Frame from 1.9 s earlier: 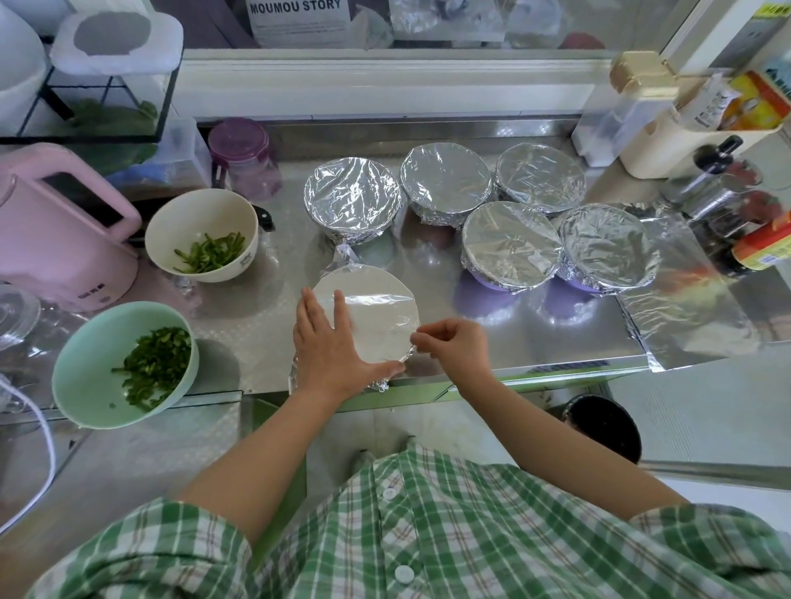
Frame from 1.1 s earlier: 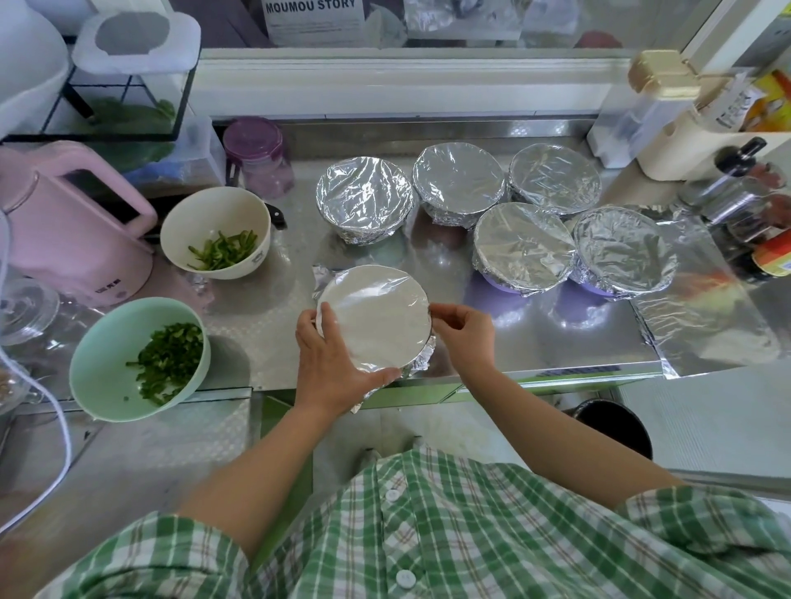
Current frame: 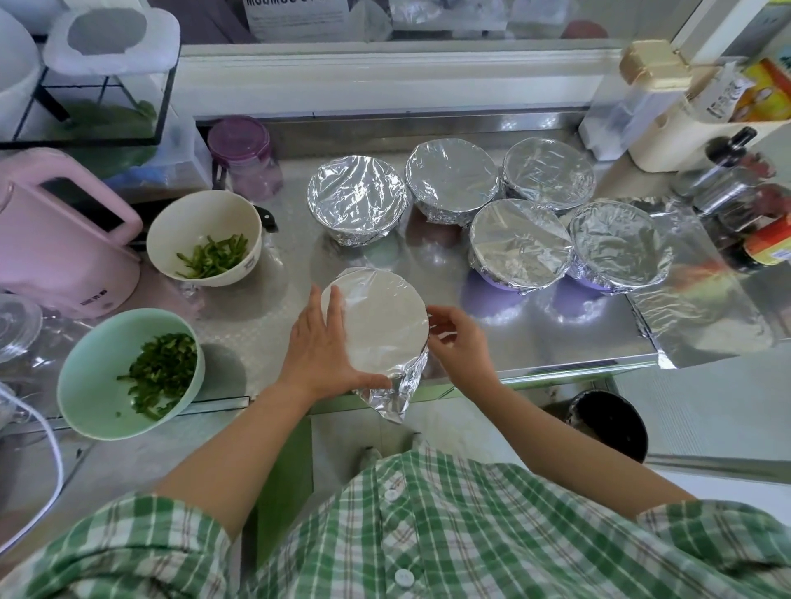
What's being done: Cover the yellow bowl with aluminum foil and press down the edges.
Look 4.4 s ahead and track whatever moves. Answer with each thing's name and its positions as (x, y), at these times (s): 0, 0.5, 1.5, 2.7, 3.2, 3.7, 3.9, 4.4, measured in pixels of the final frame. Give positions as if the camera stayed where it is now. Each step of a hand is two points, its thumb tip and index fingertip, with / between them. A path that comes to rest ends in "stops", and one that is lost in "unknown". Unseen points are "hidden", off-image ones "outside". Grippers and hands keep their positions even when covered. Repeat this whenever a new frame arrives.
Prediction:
left hand: (394, 381)/(333, 286) (396, 378)/(334, 289) (400, 381)/(337, 289) (407, 377)/(332, 297) (409, 375)/(333, 298) (423, 361)/(333, 300) (408, 359)/(321, 305) (416, 363)/(336, 295)
right hand: (429, 339)/(426, 313) (423, 341)/(421, 324) (422, 345)/(429, 341) (424, 351)/(422, 321) (426, 343)/(425, 338) (421, 337)/(411, 342) (429, 326)/(417, 330) (428, 324)/(416, 324)

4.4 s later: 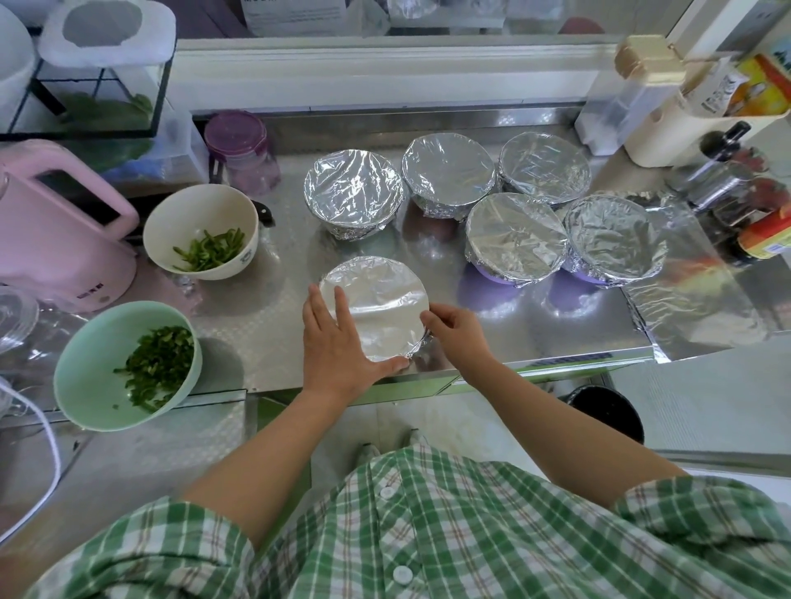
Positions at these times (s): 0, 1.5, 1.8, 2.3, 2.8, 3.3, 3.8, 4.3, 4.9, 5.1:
left hand: (412, 354)/(332, 288) (413, 359)/(329, 286) (416, 357)/(331, 288) (420, 354)/(328, 290) (417, 341)/(327, 292) (410, 378)/(343, 290) (413, 374)/(340, 291) (410, 369)/(339, 288) (416, 355)/(337, 293) (414, 356)/(337, 293)
right hand: (425, 316)/(413, 316) (421, 338)/(419, 335) (423, 343)/(412, 338) (417, 326)/(412, 329) (427, 328)/(409, 323) (434, 325)/(416, 312) (436, 326)/(428, 325) (425, 312)/(413, 289) (425, 336)/(422, 318) (422, 341)/(425, 320)

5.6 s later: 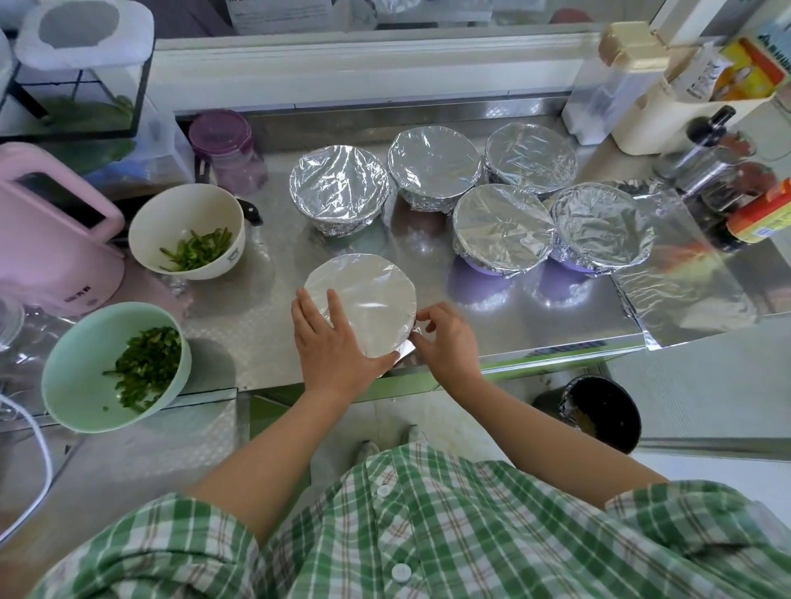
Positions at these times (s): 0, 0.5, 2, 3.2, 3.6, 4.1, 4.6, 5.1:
left hand: (405, 347)/(325, 289) (401, 349)/(325, 292) (385, 327)/(311, 283) (398, 344)/(324, 278) (400, 341)/(321, 281) (402, 341)/(320, 284) (393, 340)/(311, 277) (394, 339)/(313, 278)
right hand: (413, 334)/(416, 322) (413, 333)/(407, 320) (414, 299)/(394, 272) (407, 341)/(407, 336) (408, 339)/(409, 331) (407, 313)/(412, 307) (409, 330)/(408, 300) (387, 346)/(399, 306)

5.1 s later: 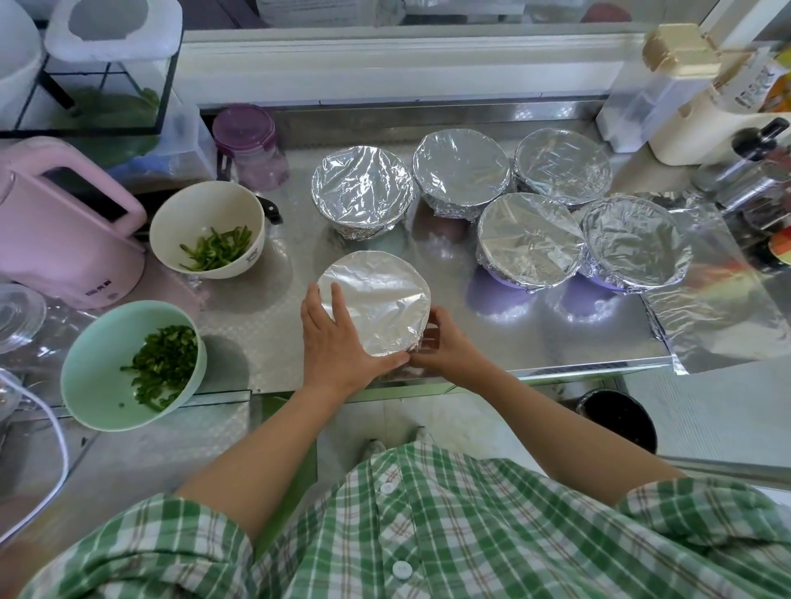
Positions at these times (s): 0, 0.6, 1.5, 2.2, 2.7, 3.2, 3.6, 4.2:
left hand: (412, 353)/(331, 284) (412, 353)/(331, 285) (411, 353)/(334, 288) (414, 352)/(333, 290) (414, 352)/(331, 287) (317, 315)/(334, 308) (319, 310)/(328, 301) (320, 306)/(332, 294)
right hand: (404, 357)/(417, 316) (414, 346)/(423, 329) (422, 338)/(423, 333) (410, 338)/(410, 340) (418, 328)/(414, 341) (426, 308)/(400, 289) (427, 314)/(414, 315) (429, 301)/(422, 291)

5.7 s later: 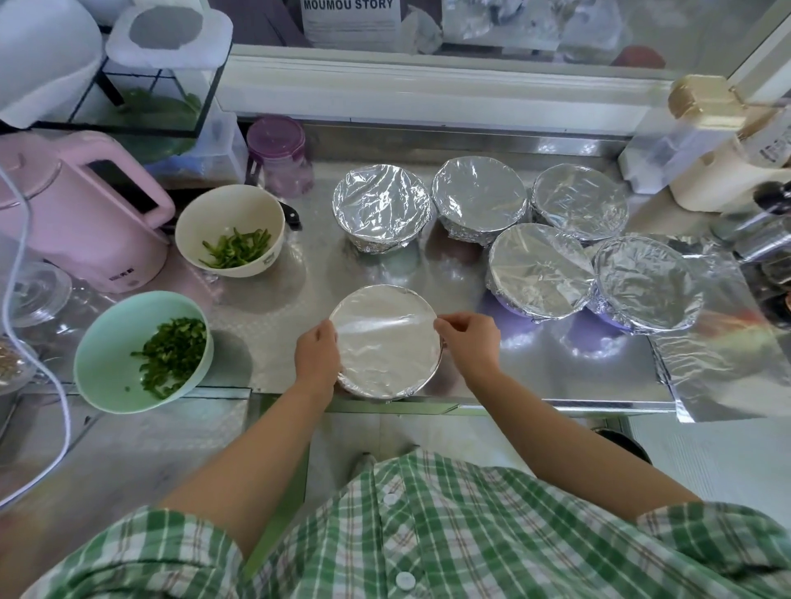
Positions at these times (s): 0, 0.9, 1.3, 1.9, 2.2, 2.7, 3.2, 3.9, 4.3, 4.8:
left hand: (328, 330)/(330, 342) (325, 342)/(341, 350) (324, 327)/(338, 335) (324, 345)/(336, 358) (324, 320)/(340, 323) (322, 322)/(346, 328) (333, 322)/(326, 306) (347, 325)/(333, 305) (342, 320)/(343, 305) (328, 310)/(318, 307)
right hand: (437, 322)/(432, 319) (440, 327)/(430, 342) (434, 319)/(427, 320) (442, 350)/(421, 338) (450, 350)/(430, 334) (441, 339)/(440, 335) (445, 337)/(456, 324) (443, 323)/(447, 306) (446, 312)/(448, 298) (453, 324)/(440, 331)

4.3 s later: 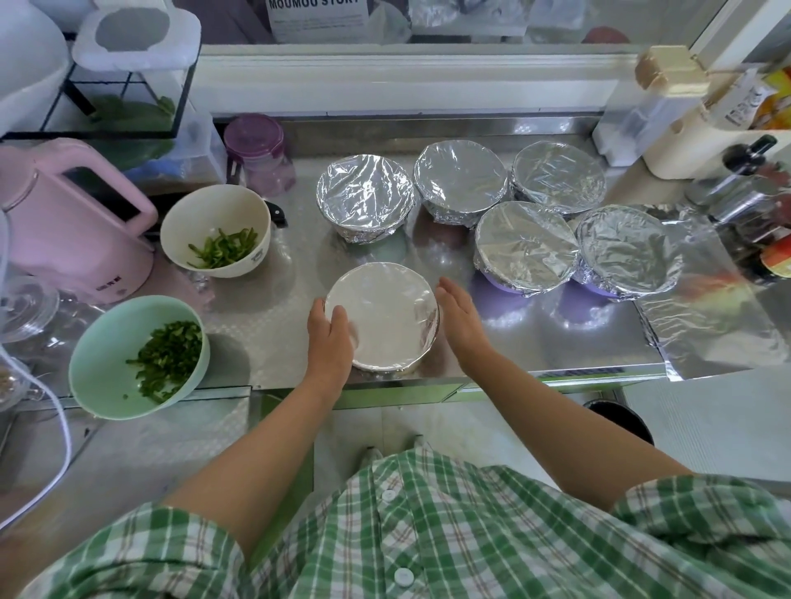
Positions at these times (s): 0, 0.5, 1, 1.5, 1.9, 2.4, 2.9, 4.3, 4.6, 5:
foil-covered yellow bowl: (382, 316) (380, 319) (377, 320) (381, 312) (382, 310) (405, 292) (426, 265) stops
left hand: (336, 309)/(336, 295) (322, 300)/(311, 300) (323, 331)/(335, 328) (325, 329)/(341, 326) (327, 325)/(334, 311) (357, 310)/(368, 306) (375, 281)/(389, 279) (412, 307)/(410, 304) (401, 318)/(413, 317) (401, 313)/(407, 313)
right hand: (438, 293)/(438, 280) (445, 304)/(433, 313) (432, 319)/(418, 324) (433, 340)/(422, 339) (441, 341)/(425, 327) (451, 315)/(442, 302) (467, 302)/(462, 290) (447, 302)/(449, 307) (444, 307)/(449, 308) (446, 300)/(447, 303)

